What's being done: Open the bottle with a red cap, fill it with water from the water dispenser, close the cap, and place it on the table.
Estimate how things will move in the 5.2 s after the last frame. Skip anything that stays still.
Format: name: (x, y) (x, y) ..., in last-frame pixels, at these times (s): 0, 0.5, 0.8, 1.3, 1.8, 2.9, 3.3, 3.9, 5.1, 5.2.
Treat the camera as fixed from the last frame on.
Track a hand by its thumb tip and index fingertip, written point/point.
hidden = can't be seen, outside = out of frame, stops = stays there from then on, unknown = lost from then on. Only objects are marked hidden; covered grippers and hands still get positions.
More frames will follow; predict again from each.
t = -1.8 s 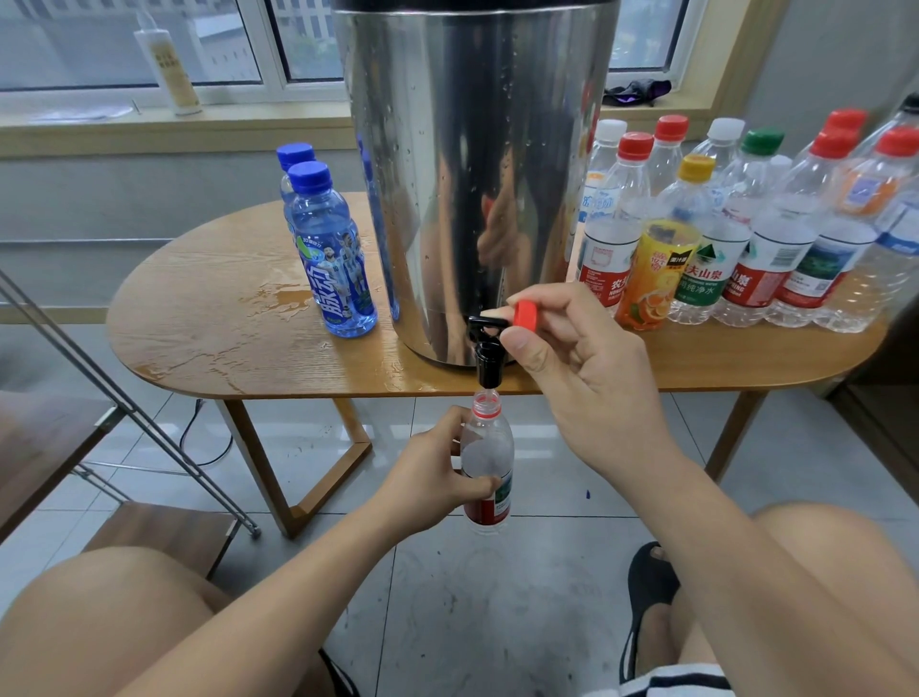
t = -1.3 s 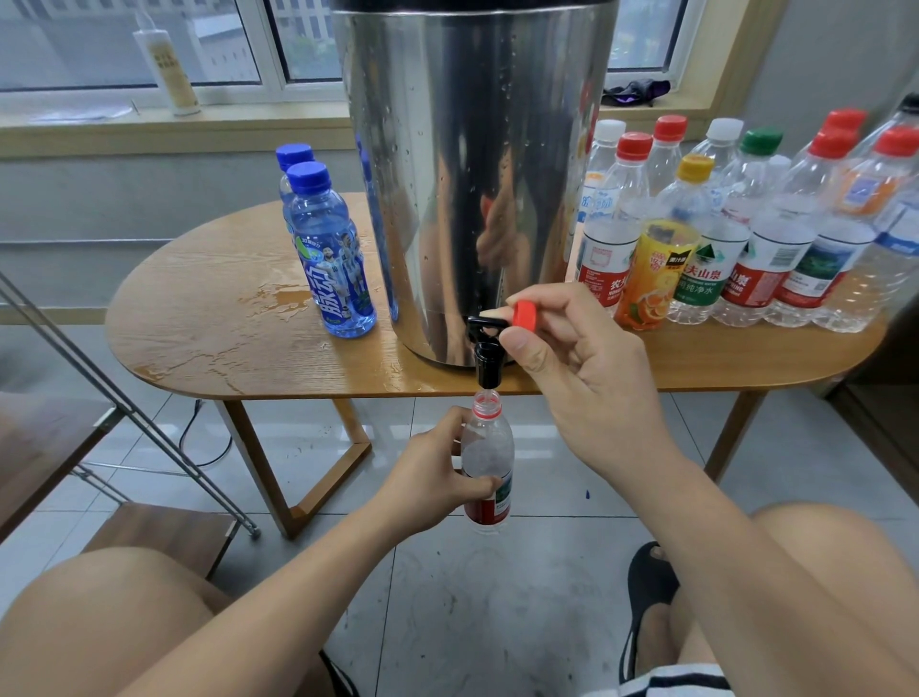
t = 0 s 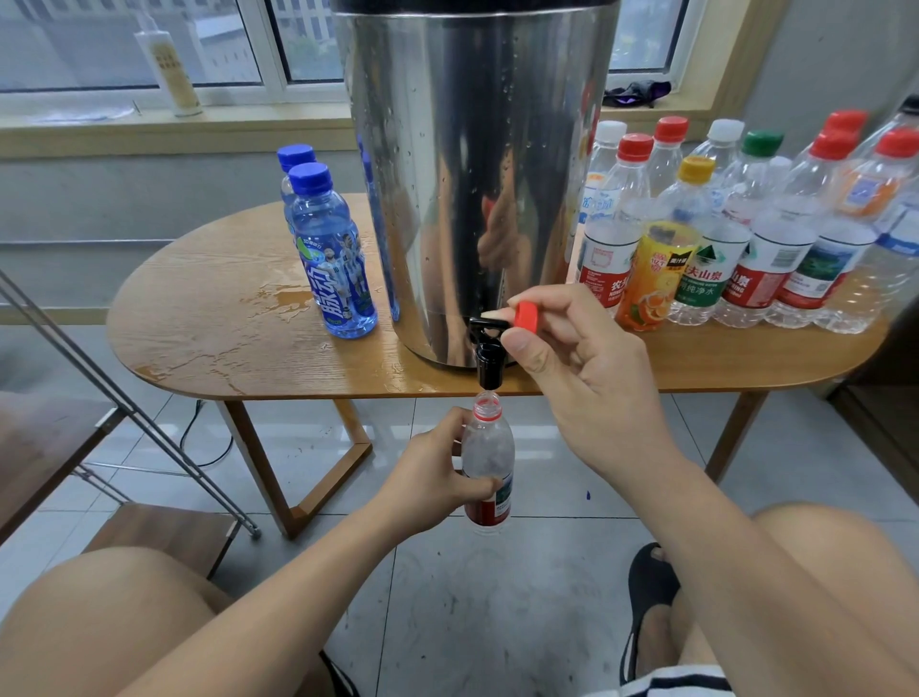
clear bottle with red and green mountain label: (488, 464) (489, 465) (489, 466) (489, 465) (490, 466) (489, 467) (489, 467) (488, 465) (491, 483) (491, 489)
red bottle cap: (527, 316) (527, 317) (526, 316) (526, 317) (526, 317) (526, 317) (528, 318) (527, 317) (534, 398) (519, 420)
left hand: (499, 480)/(483, 425) (499, 478)/(482, 424) (499, 479)/(484, 426) (501, 477)/(484, 425) (502, 474)/(484, 425) (501, 474)/(483, 425) (502, 476)/(484, 426) (502, 473)/(484, 424) (497, 489)/(485, 445) (499, 496)/(488, 450)
right hand: (516, 331)/(518, 303) (514, 332)/(518, 306) (515, 332)/(518, 304) (515, 331)/(518, 305) (515, 331)/(518, 305) (515, 332)/(520, 303) (515, 331)/(520, 304) (516, 331)/(519, 304) (515, 414)/(523, 397) (500, 438)/(505, 416)

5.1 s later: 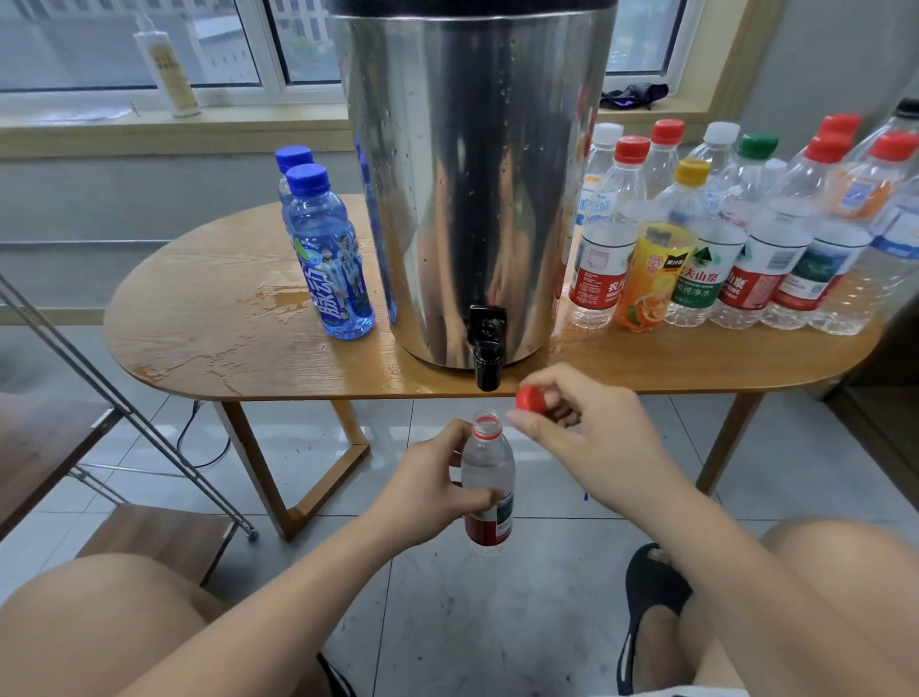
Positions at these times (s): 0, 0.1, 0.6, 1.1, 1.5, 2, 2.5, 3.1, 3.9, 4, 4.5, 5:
clear bottle with red and green mountain label: (488, 484) (489, 491) (493, 502) (480, 490) (465, 483) (462, 500) (462, 496) (458, 495) (457, 478) (451, 478) (372, 387) (315, 283)
red bottle cap: (531, 400) (516, 422) (491, 441) (476, 428) (459, 415) (435, 434) (427, 434) (421, 429) (434, 398) (427, 401) (331, 289) (272, 184)
left hand: (495, 490)/(482, 447) (496, 497)/(485, 452) (498, 507)/(496, 450) (486, 496)/(483, 434) (481, 498)/(471, 429) (448, 441)/(465, 425) (458, 451)/(456, 423) (457, 439)/(440, 423) (464, 488)/(445, 431) (473, 497)/(455, 432) (387, 395)/(373, 348) (334, 278)/(299, 254)
right hand: (512, 415)/(520, 399) (497, 439)/(502, 417) (469, 453)/(479, 439) (467, 515)/(469, 417) (447, 527)/(452, 451) (442, 543)/(460, 473) (446, 543)/(465, 479) (444, 544)/(461, 479) (428, 527)/(459, 441) (426, 531)/(458, 438) (530, 419)/(532, 392) (624, 170)/(667, 126)

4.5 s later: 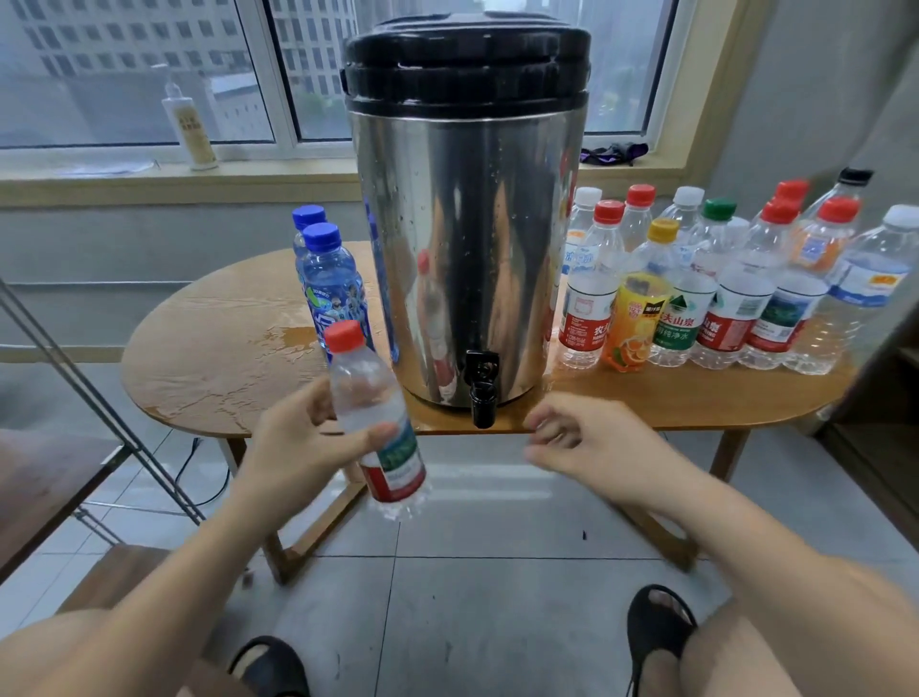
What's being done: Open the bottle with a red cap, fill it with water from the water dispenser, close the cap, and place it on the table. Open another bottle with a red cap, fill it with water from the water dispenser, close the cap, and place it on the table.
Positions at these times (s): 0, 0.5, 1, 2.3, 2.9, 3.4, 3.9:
clear bottle with red and green mountain label: (376, 424) (325, 326) (341, 329) (359, 298) stops
red bottle cap: (343, 336) (292, 244) (319, 246) (341, 224) stops
clear bottle with red and white label: (592, 287) (592, 287) (592, 287) (496, 522) (532, 556) (503, 540) (514, 551)
red bottle cap: (609, 211) (609, 211) (609, 211) (497, 455) (465, 477) (442, 476) (450, 472)
left hand: (390, 431)/(378, 387) (343, 323)/(311, 301) (368, 379)/(327, 331) (474, 468)/(466, 438) (459, 482)/(485, 458) (469, 479)/(447, 485) (457, 481)/(465, 460)
right hand: (522, 453)/(524, 428) (601, 230)/(637, 193) (579, 247)/(614, 223) (469, 484)/(485, 447) (465, 542)/(472, 490) (452, 541)/(463, 492) (450, 535)/(465, 490)

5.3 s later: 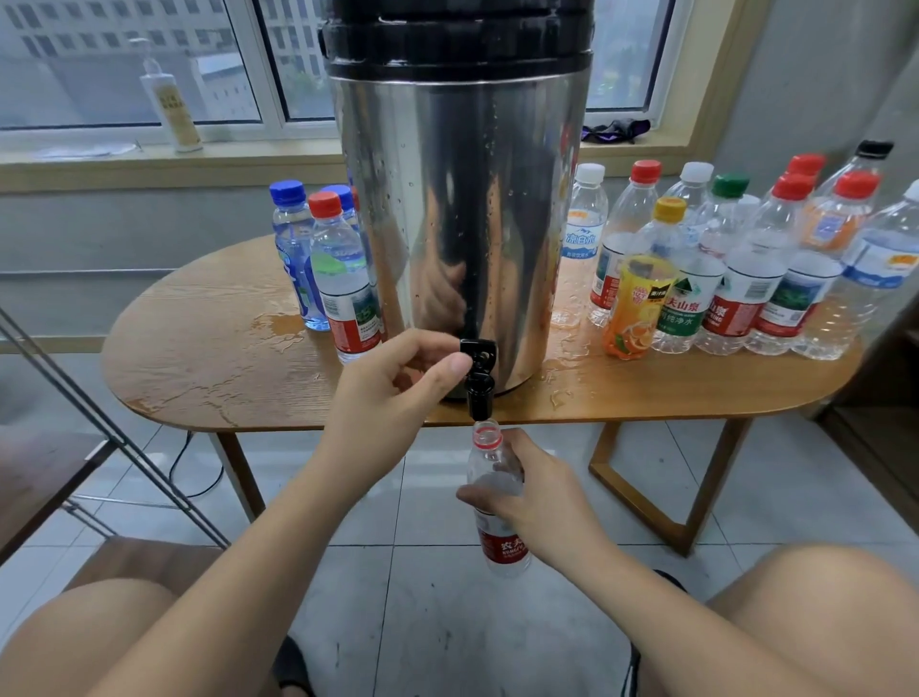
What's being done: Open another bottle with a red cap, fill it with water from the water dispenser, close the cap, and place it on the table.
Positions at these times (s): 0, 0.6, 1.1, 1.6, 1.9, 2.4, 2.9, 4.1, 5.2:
black dispenser tap lever: (478, 364) (477, 345) stops
left hand: (458, 356)/(463, 354) (472, 312)/(473, 347) (467, 328)/(469, 365) (467, 330)/(467, 371) stops

